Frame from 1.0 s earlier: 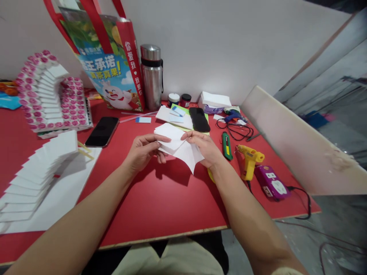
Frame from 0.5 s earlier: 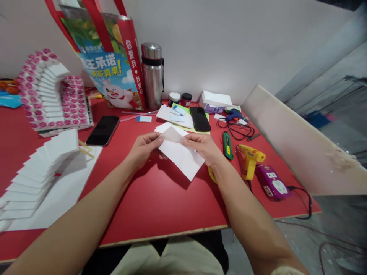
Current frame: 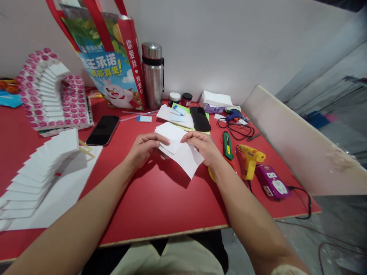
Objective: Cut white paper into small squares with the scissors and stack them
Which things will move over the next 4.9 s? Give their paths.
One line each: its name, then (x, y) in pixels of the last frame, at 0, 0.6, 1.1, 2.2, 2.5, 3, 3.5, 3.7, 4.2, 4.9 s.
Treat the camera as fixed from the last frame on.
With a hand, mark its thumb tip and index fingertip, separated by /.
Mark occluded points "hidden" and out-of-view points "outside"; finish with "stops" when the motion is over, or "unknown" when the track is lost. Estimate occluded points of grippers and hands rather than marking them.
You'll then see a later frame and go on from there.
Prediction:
white paper sheet: (183, 155) (182, 153) (184, 152) (184, 157) (185, 152) (188, 172) (182, 158) (183, 157) (193, 161) (191, 162)
left hand: (164, 142)/(167, 144) (172, 144)/(169, 143) (166, 142)/(170, 140) (174, 149)/(173, 151) (170, 144)/(174, 142) (172, 152)/(175, 154) (172, 150)/(171, 149) (173, 151)/(173, 148) (171, 148)/(176, 151) (174, 151)/(173, 157)
right hand: (186, 140)/(183, 141) (179, 144)/(182, 143) (184, 144)/(181, 140) (184, 152)/(179, 148) (182, 149)/(177, 144) (192, 136)/(179, 140) (167, 155)/(169, 160) (170, 152)/(171, 160) (175, 148)/(177, 156) (176, 153)/(178, 161)

